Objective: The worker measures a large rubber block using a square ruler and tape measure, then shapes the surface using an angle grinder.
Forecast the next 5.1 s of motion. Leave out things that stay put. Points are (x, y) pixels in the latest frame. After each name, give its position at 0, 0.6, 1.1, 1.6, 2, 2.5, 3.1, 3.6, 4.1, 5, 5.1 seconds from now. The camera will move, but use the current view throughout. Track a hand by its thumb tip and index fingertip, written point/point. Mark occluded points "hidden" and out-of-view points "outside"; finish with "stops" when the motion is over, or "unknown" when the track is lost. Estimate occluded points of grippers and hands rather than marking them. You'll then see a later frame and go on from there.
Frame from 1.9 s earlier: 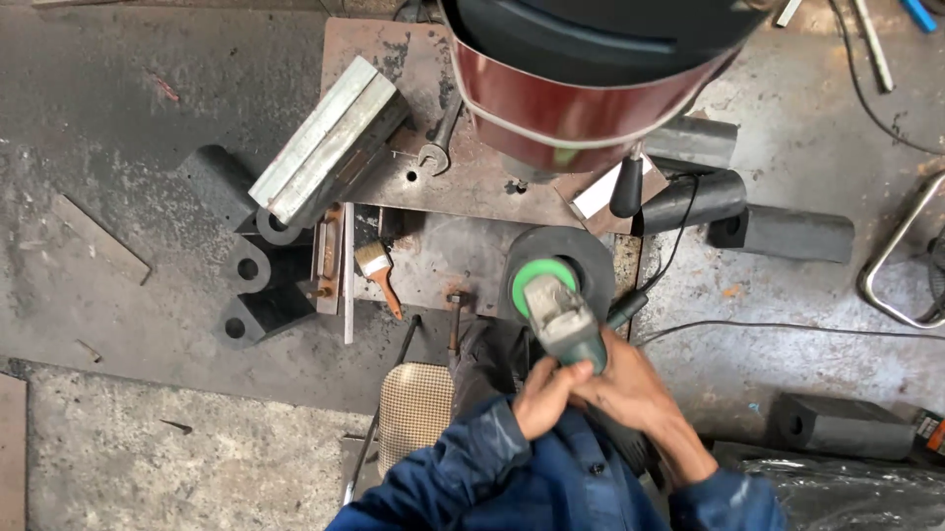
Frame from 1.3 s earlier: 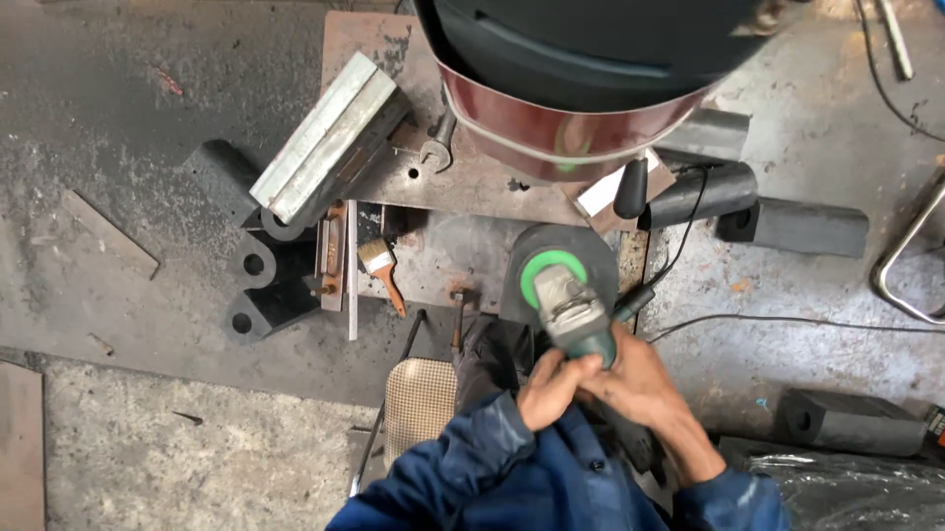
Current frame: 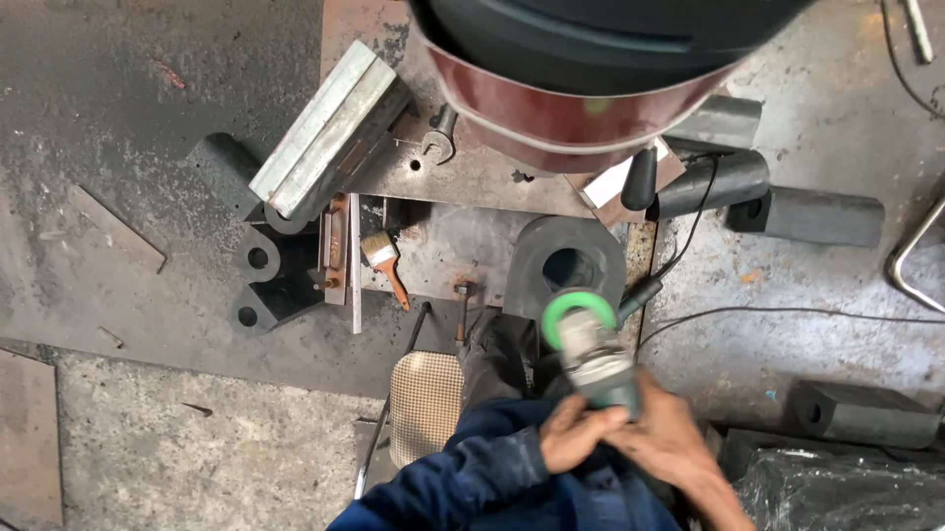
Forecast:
angle grinder with green disc: (605, 383) (575, 354) (585, 353) (612, 360) (610, 363) (586, 356) (611, 353) (603, 354) (625, 351) (601, 359) (619, 364)
left hand: (619, 409)/(632, 391) (590, 393)/(599, 376) (595, 387)/(606, 370) (615, 389)/(623, 382) (615, 394)/(624, 383) (595, 381)/(607, 370) (613, 382)/(623, 373) (606, 377)/(617, 368) (621, 376)/(629, 373) (603, 386)/(612, 378) (616, 393)/(625, 379)
right hand: (600, 413)/(617, 360) (575, 404)/(595, 360) (577, 401)/(594, 353) (599, 398)/(606, 349) (598, 406)/(608, 357) (579, 394)/(590, 347) (595, 393)/(608, 350) (589, 389)/(607, 351) (600, 382)/(620, 346) (583, 398)/(597, 352) (598, 399)/(615, 357)

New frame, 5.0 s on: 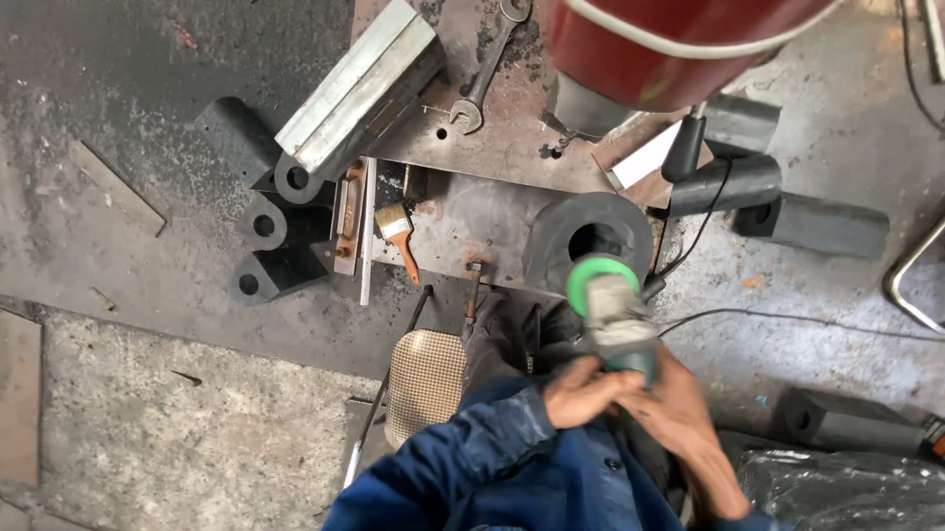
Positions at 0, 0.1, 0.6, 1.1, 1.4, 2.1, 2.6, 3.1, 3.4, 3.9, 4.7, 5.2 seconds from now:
angle grinder with green disc: (626, 353) (645, 358) (668, 349) (672, 355) (657, 355) (647, 346) (629, 355) (621, 364) (632, 352) (619, 361) (613, 358) (611, 362)
left hand: (629, 379)/(634, 373) (643, 386)/(649, 374) (667, 379)/(672, 372) (672, 385)/(675, 379) (662, 384)/(670, 375) (654, 374)/(660, 362) (638, 379)/(644, 374) (633, 384)/(639, 378) (639, 382)/(646, 370) (630, 383)/(637, 372) (624, 375)/(631, 368) (622, 381)/(625, 368)
right hand: (607, 390)/(622, 345) (623, 392)/(640, 352) (643, 386)/(660, 351) (647, 388)/(668, 354) (639, 392)/(658, 352) (636, 377)/(655, 341) (620, 381)/(640, 345) (617, 391)/(634, 355) (623, 385)/(639, 347) (614, 389)/(630, 356) (608, 383)/(628, 343) (606, 395)/(623, 347)

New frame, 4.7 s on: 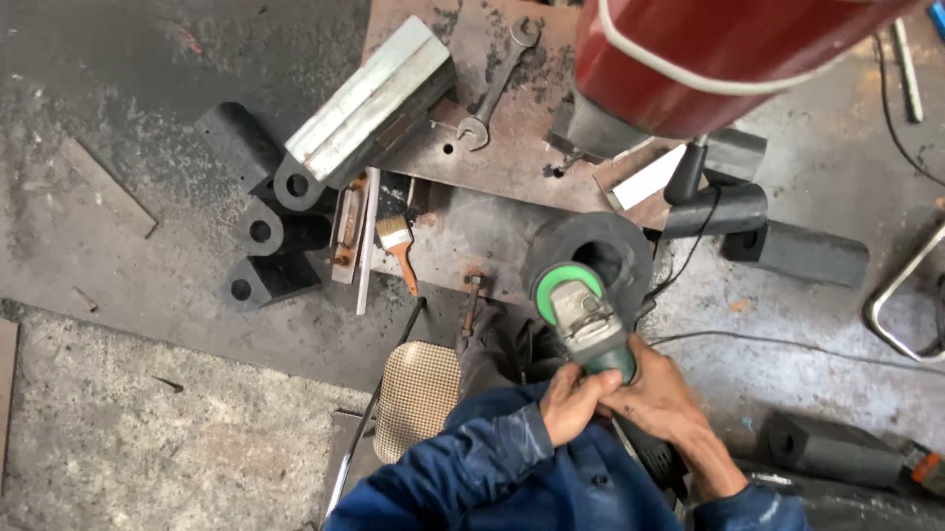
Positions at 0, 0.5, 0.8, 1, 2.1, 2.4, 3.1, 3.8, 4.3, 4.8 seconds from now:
angle grinder with green disc: (602, 353) (601, 356) (650, 331) (618, 338) (848, 485) (899, 495) (885, 485) (930, 511) (926, 466) (646, 332)
left hand: (614, 368)/(621, 362) (612, 374)/(615, 362) (650, 345)/(651, 333) (626, 361)/(630, 349) (603, 379)/(605, 324) (593, 347)/(561, 306) (639, 268)/(617, 270) (676, 243)/(664, 222) (538, 329)/(519, 323) (638, 359)/(643, 359)
right hand: (599, 377)/(616, 337) (598, 389)/(612, 340) (628, 356)/(643, 317) (611, 369)/(625, 327) (899, 499)/(805, 412) outside/(858, 437) outside/(841, 427) outside/(888, 461) outside/(905, 426) (642, 359)/(652, 322)

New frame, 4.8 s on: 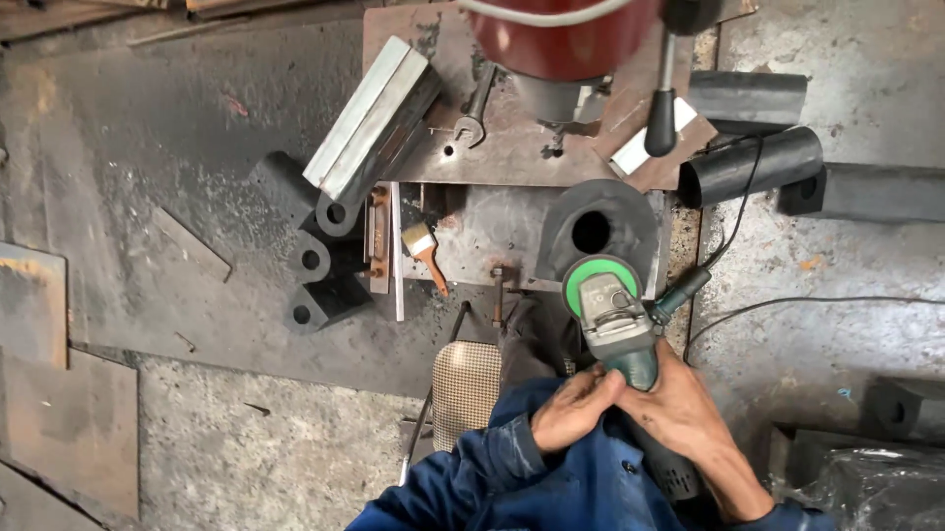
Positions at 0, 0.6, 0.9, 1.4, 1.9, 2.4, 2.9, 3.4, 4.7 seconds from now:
angle grinder with green disc: (629, 357) (633, 360) (677, 367) (600, 345) (684, 369) (613, 356) (623, 350) (656, 367) (638, 375)
left hand: (621, 385)/(632, 385) (629, 371)/(642, 378) (665, 384)/(676, 386) (598, 355)/(616, 363) (673, 384)/(683, 384) (610, 368)/(627, 373) (621, 364)/(636, 366) (647, 380)/(657, 384) (633, 389)/(648, 388)
right hand: (615, 383)/(633, 347) (614, 386)/(639, 354) (653, 396)/(676, 371) (588, 374)/(615, 344) (660, 395)/(688, 370) (599, 387)/(625, 353) (611, 375)/(639, 345) (637, 396)/(657, 362) (619, 403)/(644, 370)

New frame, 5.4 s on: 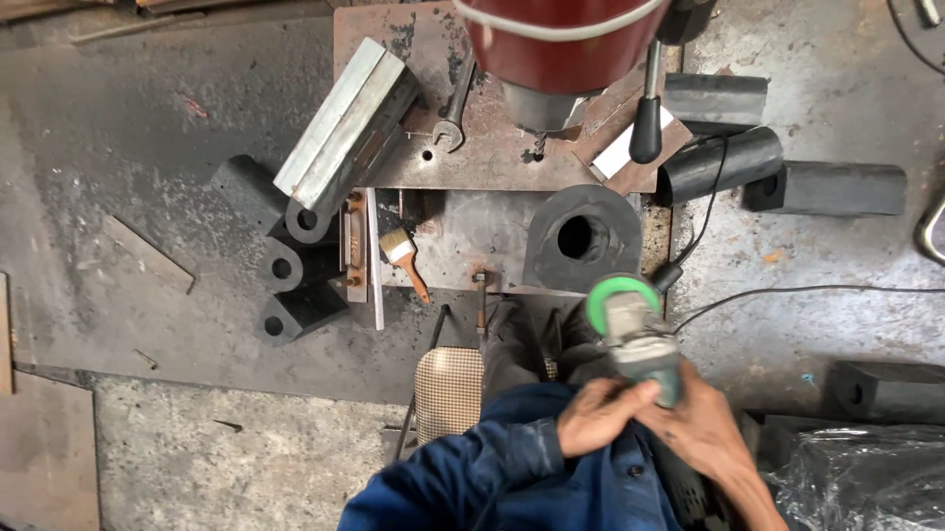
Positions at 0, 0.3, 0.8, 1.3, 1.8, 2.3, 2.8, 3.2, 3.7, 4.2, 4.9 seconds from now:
angle grinder with green disc: (650, 370) (629, 369) (670, 384) (659, 368) (678, 361) (686, 372) (669, 379) (633, 349) (652, 334) (632, 330) (611, 356)
left hand: (646, 385)/(655, 387) (631, 386)/(641, 387) (662, 403)/(670, 403) (658, 385)/(665, 385) (679, 374)/(684, 380) (690, 384)/(699, 392) (674, 390)/(684, 393) (635, 364)/(646, 371) (646, 342)/(652, 354) (634, 341)/(643, 344) (612, 374)/(626, 379)
right hand: (632, 403)/(652, 365) (619, 395)/(639, 358) (645, 410)/(674, 382) (640, 400)/(664, 367) (662, 389)/(681, 354) (674, 401)/(694, 365) (662, 404)/(677, 367) (624, 374)/(645, 336) (629, 363)/(649, 335) (614, 363)/(634, 330) (598, 392)/(621, 359)

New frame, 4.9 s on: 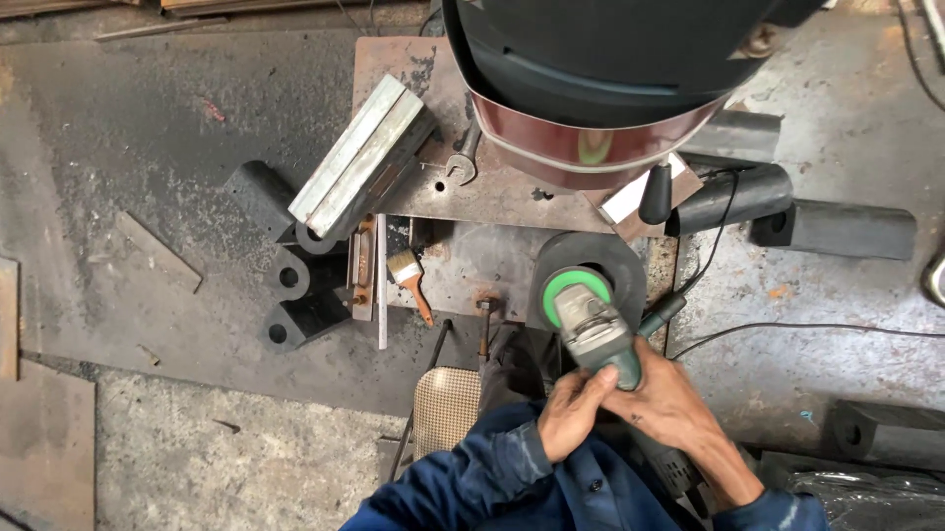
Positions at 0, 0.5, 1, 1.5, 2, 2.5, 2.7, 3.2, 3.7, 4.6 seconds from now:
angle grinder with green disc: (608, 355) (635, 365) (672, 363) (599, 356) (613, 381) (772, 405) (810, 461) (846, 510) (808, 444) (823, 425)
large black D-shaped rubber block with hole: (588, 280) (588, 280) (588, 280) (588, 280) (588, 280) (588, 280) (588, 280) (588, 280) (588, 280) (612, 249)
left hand: (609, 374)/(625, 378) (637, 385)/(646, 384) (667, 381)/(667, 380) (600, 371)/(614, 375) (620, 400)/(633, 399) (668, 372)/(640, 314) (712, 395)/(700, 332) (636, 244)/(616, 204) (593, 233)/(569, 220) (617, 305)/(553, 224)
right hand: (595, 392)/(620, 358) (623, 391)/(646, 350) (648, 393)/(665, 354) (585, 390)/(603, 350) (604, 405)/(624, 364) (738, 417)/(760, 387) (782, 468)/(799, 449) (818, 511)/(824, 498) (785, 448)/(792, 436) (798, 423)/(796, 415)

